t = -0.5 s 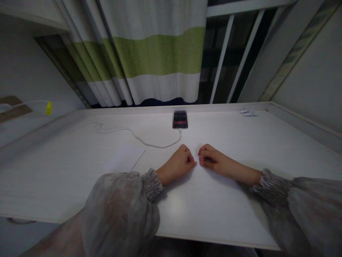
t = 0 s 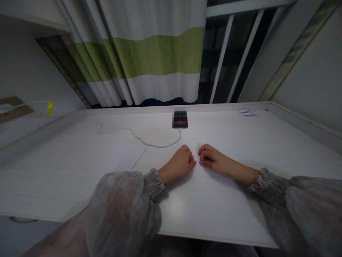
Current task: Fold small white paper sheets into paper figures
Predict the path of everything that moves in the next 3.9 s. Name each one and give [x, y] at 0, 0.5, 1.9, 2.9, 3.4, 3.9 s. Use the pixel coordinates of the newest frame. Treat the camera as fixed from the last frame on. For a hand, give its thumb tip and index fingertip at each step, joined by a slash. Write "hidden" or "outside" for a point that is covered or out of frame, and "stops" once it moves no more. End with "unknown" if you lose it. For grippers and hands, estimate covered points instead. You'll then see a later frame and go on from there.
left hand: [194, 161]/[193, 164] [194, 161]/[193, 164] [193, 163]/[195, 155] [192, 164]/[191, 157] stops
right hand: [200, 162]/[203, 164] [201, 162]/[205, 165] [204, 162]/[205, 161] [202, 164]/[203, 158] [211, 165]/[208, 160] [201, 163]/[202, 159]

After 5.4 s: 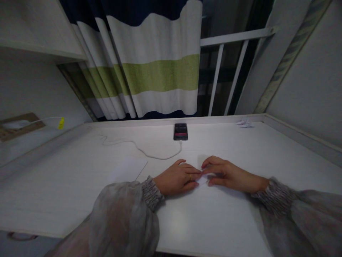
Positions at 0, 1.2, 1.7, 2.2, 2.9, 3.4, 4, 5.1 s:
left hand: [198, 185]/[205, 181] [196, 183]/[198, 183] [196, 180]/[197, 182] [195, 179]/[195, 180] [195, 180]/[195, 179] [195, 180]/[195, 179] [194, 180]/[194, 179] [197, 180]/[193, 178]
right hand: [208, 184]/[200, 179] [200, 180]/[199, 184] [199, 177]/[199, 183] [200, 175]/[200, 180] [200, 176]/[202, 179] [200, 175]/[201, 179] [200, 175]/[200, 178] [200, 179]/[201, 179]

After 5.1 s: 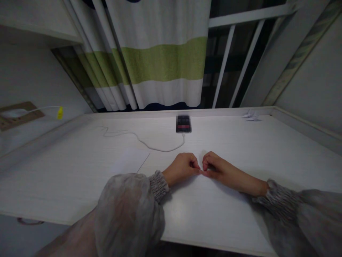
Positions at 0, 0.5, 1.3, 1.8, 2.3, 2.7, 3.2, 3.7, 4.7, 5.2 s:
small folded white paper: [201, 170] [203, 171] [203, 170] [206, 173] [206, 171] [203, 171] [200, 166] [200, 166] [199, 163] [201, 172]
left hand: [201, 173]/[197, 171] [201, 173]/[197, 171] [199, 173]/[204, 175] [204, 182]/[206, 173] [201, 180]/[204, 178] [196, 181]/[200, 181] [202, 173]/[199, 163] [203, 173]/[201, 165] [201, 165]/[198, 164] [199, 175]/[200, 175]
right hand: [204, 172]/[206, 171] [210, 173]/[207, 171] [210, 172]/[208, 171] [210, 172]/[209, 170] [216, 179]/[205, 177] [216, 183]/[205, 178] [206, 164]/[207, 168] [205, 167]/[205, 165] [204, 165]/[201, 165] [207, 173]/[203, 177]

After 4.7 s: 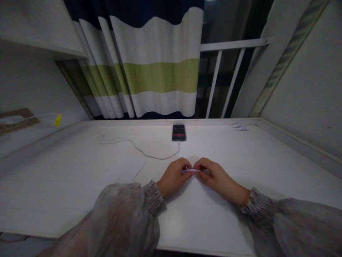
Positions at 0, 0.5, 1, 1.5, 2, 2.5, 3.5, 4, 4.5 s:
small folded white paper: [192, 171] [194, 179] [193, 180] [193, 178] stops
left hand: [194, 172]/[192, 171] [192, 182]/[194, 182] [190, 176]/[193, 177] [191, 177]/[194, 178] [187, 178]/[192, 179] [193, 178]/[192, 180] [192, 179]/[190, 180] stops
right hand: [197, 172]/[195, 172] [200, 180]/[196, 184] [195, 181]/[195, 184] [195, 177]/[194, 181] [195, 175]/[193, 178] [197, 178]/[198, 181] stops

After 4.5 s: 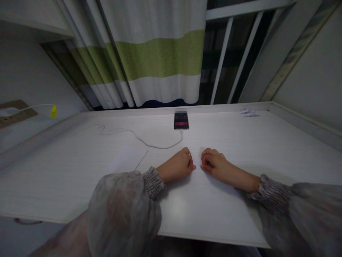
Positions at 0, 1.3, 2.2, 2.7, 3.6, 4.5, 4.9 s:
left hand: [195, 168]/[191, 169] [198, 166]/[196, 162] [198, 166]/[196, 165] [199, 168]/[196, 166] [190, 170]/[193, 163] [197, 170]/[198, 169] [195, 169]/[199, 167]
right hand: [203, 165]/[204, 168] [203, 166]/[204, 166] [204, 168]/[204, 166] [203, 168]/[206, 165] [203, 167]/[207, 165] [203, 168]/[202, 175] [206, 165]/[198, 162]

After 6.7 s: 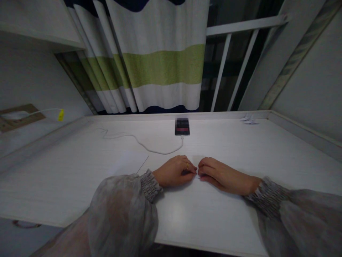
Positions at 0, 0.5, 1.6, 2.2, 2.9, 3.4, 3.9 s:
left hand: [194, 176]/[198, 177] [190, 177]/[200, 177] [196, 175]/[195, 166] [196, 176]/[195, 167] [196, 175]/[198, 170] [195, 174]/[198, 170] [196, 181]/[196, 178]
right hand: [201, 179]/[198, 178] [201, 175]/[198, 177] [200, 170]/[202, 175] [200, 170]/[202, 174] [201, 169]/[202, 173] stops

